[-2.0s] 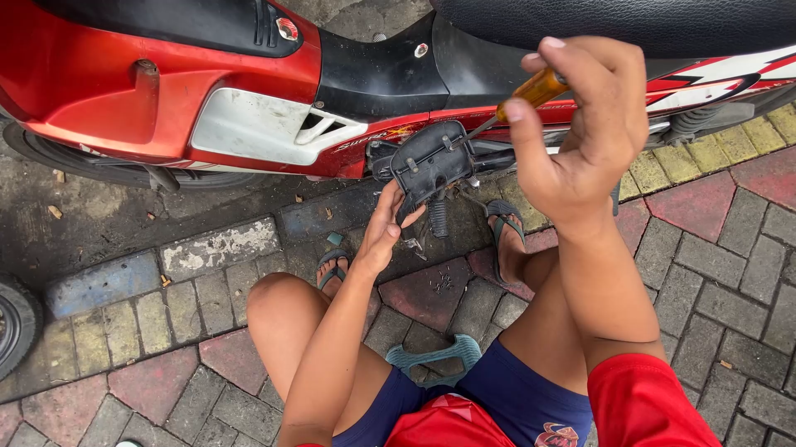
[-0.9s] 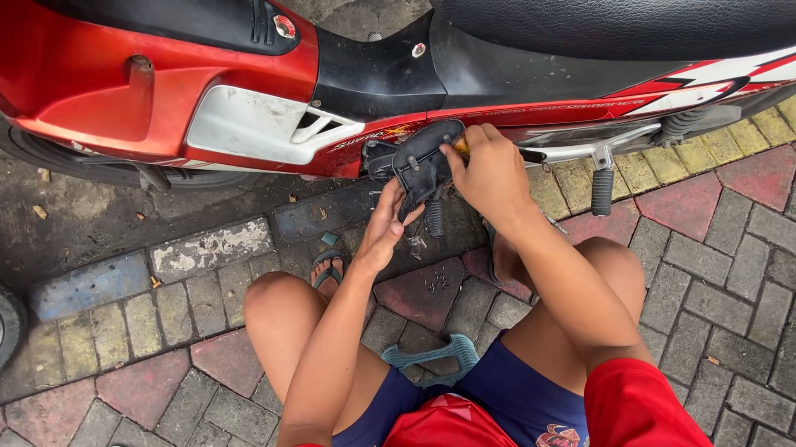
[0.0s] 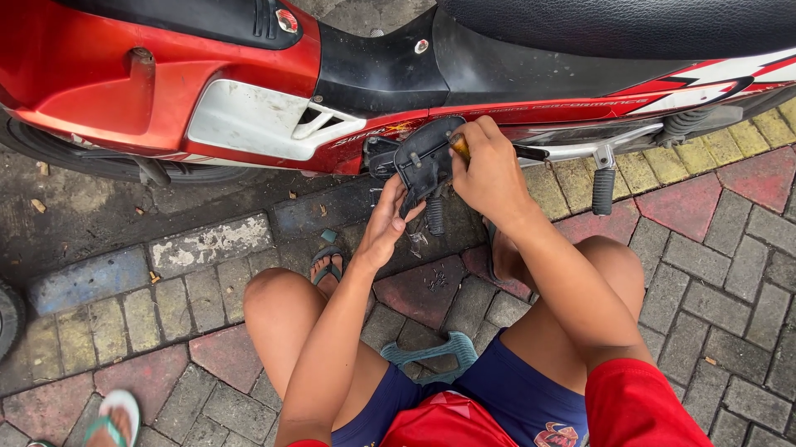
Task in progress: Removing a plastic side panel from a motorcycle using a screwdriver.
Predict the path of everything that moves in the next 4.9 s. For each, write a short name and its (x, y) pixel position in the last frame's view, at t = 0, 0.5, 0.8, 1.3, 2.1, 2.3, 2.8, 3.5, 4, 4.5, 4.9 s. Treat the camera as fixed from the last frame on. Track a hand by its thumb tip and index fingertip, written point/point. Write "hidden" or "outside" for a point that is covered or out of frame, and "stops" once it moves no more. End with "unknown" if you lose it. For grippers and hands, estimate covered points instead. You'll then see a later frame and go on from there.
amber-handled screwdriver: (459, 145) (491, 135) (528, 138) (553, 147) (464, 259) (461, 252) (447, 237) (439, 242) (455, 247) (479, 220) (476, 149)
black plastic panel with bracket arms: (429, 156) (435, 155) (435, 153) (433, 153) (430, 146) (429, 140) (426, 125) (425, 124) (419, 121) (419, 139) (419, 149)
left hand: (401, 220)/(412, 166) (398, 222)/(411, 169) (395, 217)/(408, 168) (391, 216)/(405, 168) (377, 205)/(400, 158) (372, 199)/(399, 157) (356, 190)/(394, 146) (363, 191)/(394, 144) (360, 179)/(392, 136) (371, 207)/(389, 153) (420, 210)/(391, 156)
right hand: (455, 148)/(458, 137) (472, 133)/(473, 129) (497, 134)/(499, 132) (516, 140)/(520, 134) (460, 266)/(469, 269) (463, 257)/(469, 257) (449, 241)/(451, 241) (442, 245)/(447, 244) (456, 252)/(460, 249) (470, 229)/(472, 233) (459, 151)/(461, 137)

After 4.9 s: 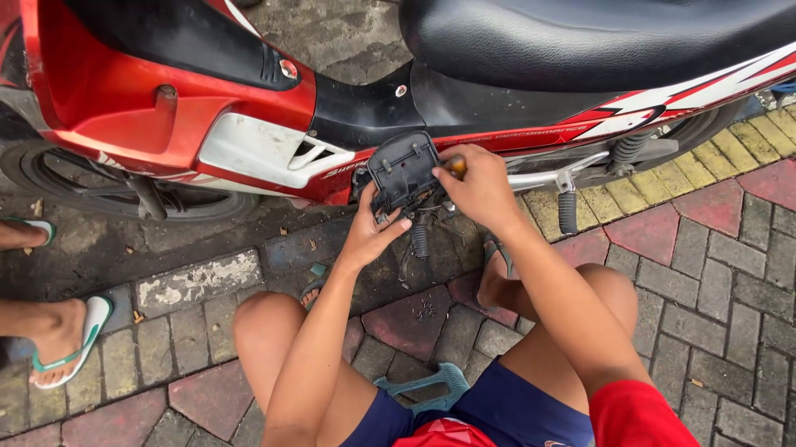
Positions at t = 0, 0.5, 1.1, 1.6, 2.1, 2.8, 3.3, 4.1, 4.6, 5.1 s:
amber-handled screwdriver: (454, 166) (429, 157) (430, 163) (448, 140) (509, 85) (446, 76) (444, 79) (444, 87) (448, 95) (447, 97)
left hand: (408, 223)/(381, 178) (389, 211)/(380, 180) (389, 211)/(388, 187) (383, 209)/(382, 187) (387, 209)/(387, 192) (388, 211)/(383, 187) (389, 212)/(385, 188) (390, 214)/(390, 192) (396, 215)/(394, 198) (390, 212)/(388, 192)
right hand: (440, 169)/(441, 157) (420, 160)/(426, 148) (421, 161)/(423, 148) (437, 149)/(431, 128) (535, 49)/(552, 47) (455, 46)/(474, 46) (447, 51)/(465, 50) (453, 59)/(456, 44) (444, 56)/(448, 58) (464, 43)/(485, 57)

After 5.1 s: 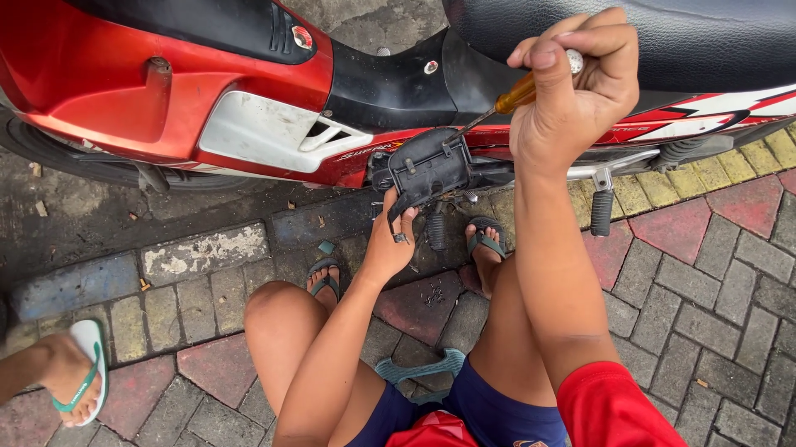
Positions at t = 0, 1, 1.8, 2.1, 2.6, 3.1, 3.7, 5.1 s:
amber-handled screwdriver: (507, 102) (488, 92) (502, 76) (496, 85) (497, 76) (479, 81) (480, 87) (496, 80)
right hand: (544, 35)/(564, 53) (489, 33)/outside (507, 21)/outside (511, 46)/(530, 2) (501, 20)/outside (500, 38)/(486, 6) (501, 43)/outside (530, 29)/(509, 4)

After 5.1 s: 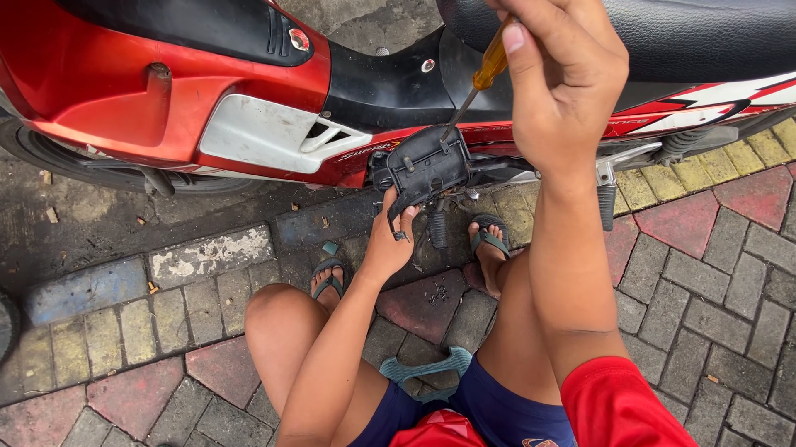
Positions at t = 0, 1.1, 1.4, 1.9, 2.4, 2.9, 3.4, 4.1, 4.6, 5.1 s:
amber-handled screwdriver: (486, 73) (484, 73) (486, 76) (484, 79) (482, 75) (482, 74) (495, 105) (519, 121) (510, 97) (512, 98)
left hand: (411, 207)/(408, 182) (411, 207)/(403, 184) (411, 207)/(401, 184) (412, 206)/(408, 182) (413, 206)/(410, 183) (412, 206)/(410, 183) (424, 216)/(419, 192) (426, 206)/(420, 191) (426, 198)/(422, 179) (427, 196)/(423, 178)
right hand: (518, 21)/outside (514, 18)/outside (503, 21)/outside (490, 26)/outside (473, 28)/(504, 10) (486, 27)/(505, 4) (499, 57)/(526, 31) (521, 96)/(547, 63) (534, 70)/(575, 9) (525, 57)/(565, 42)

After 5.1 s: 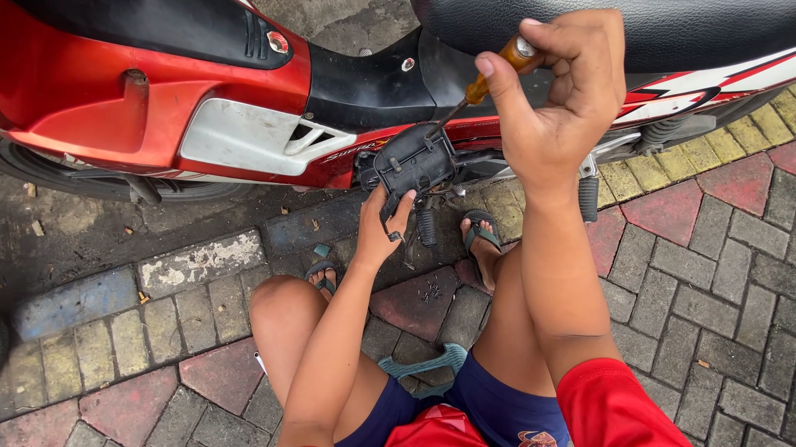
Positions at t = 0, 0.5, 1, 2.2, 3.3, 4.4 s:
amber-handled screwdriver: (478, 89) (467, 79) (471, 70) (511, 63) (436, 128) (433, 127)
right hand: (487, 49)/(525, 33) (488, 50)/(486, 20) (490, 32)/outside (558, 10)/outside (428, 132)/(440, 130) (428, 132)/(435, 124)

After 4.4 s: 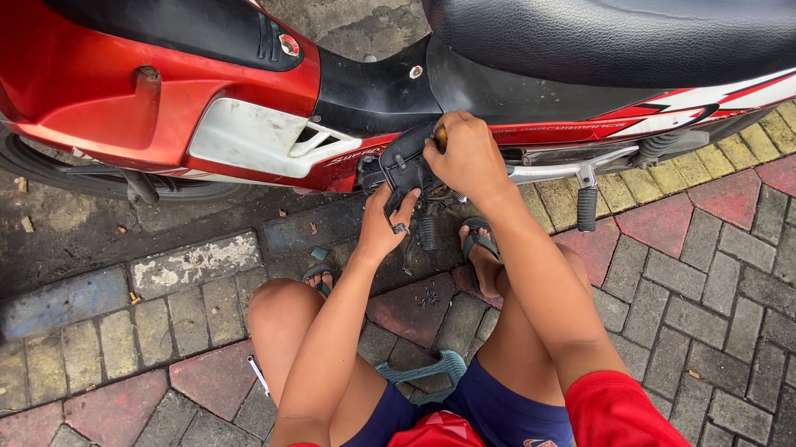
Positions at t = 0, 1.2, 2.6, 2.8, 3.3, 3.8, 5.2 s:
amber-handled screwdriver: (439, 137) (440, 135) (440, 136) (440, 135) (479, 138) (467, 172) (446, 291)
right hand: (434, 141)/(441, 133) (430, 140)/(441, 132) (437, 138)/(440, 135) (438, 137)/(435, 133) (460, 136)/(453, 129) (452, 166)/(453, 160) (439, 295)/(446, 296)

